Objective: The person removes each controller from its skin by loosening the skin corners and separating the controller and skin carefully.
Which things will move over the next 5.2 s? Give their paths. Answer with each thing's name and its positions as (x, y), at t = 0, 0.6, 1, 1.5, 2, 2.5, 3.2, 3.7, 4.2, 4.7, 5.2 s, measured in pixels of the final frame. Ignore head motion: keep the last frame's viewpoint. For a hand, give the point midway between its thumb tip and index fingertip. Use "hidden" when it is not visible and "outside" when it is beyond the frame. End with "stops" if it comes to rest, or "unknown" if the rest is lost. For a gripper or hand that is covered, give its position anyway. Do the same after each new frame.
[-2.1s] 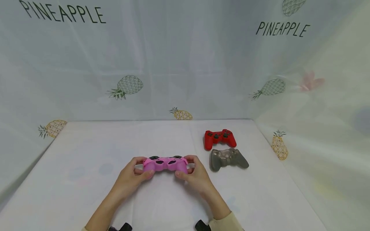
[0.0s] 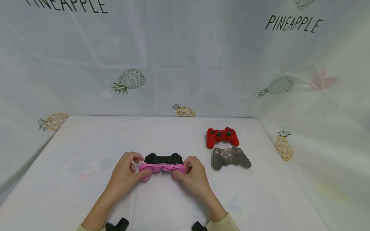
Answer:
right hand: (180, 174) (179, 167) (179, 167) (180, 168) (180, 168) (180, 169) stops

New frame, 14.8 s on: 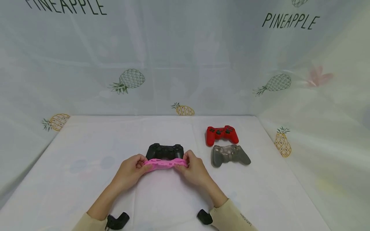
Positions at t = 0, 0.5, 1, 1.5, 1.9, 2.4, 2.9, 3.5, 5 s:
pink silicone controller skin: (165, 164) (166, 157) (165, 152) (165, 150) (167, 151) (169, 159) (167, 171) (165, 181) (163, 164)
black game controller: (165, 152) (165, 146) (165, 140) (165, 137) stops
left hand: (148, 168) (151, 161) (151, 155) (151, 153) (153, 154) (154, 164) (151, 182) (152, 182) (158, 162)
right hand: (180, 167) (180, 158) (179, 152) (178, 150) (179, 152) (181, 156) (179, 163) (179, 168) (176, 157)

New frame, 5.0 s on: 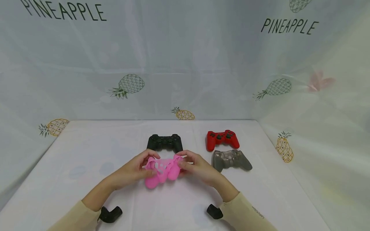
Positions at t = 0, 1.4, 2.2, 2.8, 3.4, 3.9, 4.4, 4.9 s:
pink silicone controller skin: (163, 170) (164, 174) (164, 169) (163, 173) (149, 170) (143, 172) stops
left hand: (157, 168) (155, 171) (149, 163) (149, 167) (132, 170) (124, 172) (130, 159) (147, 143)
right hand: (176, 162) (177, 171) (180, 168) (179, 168) (167, 168) (161, 170) (170, 159) (178, 140)

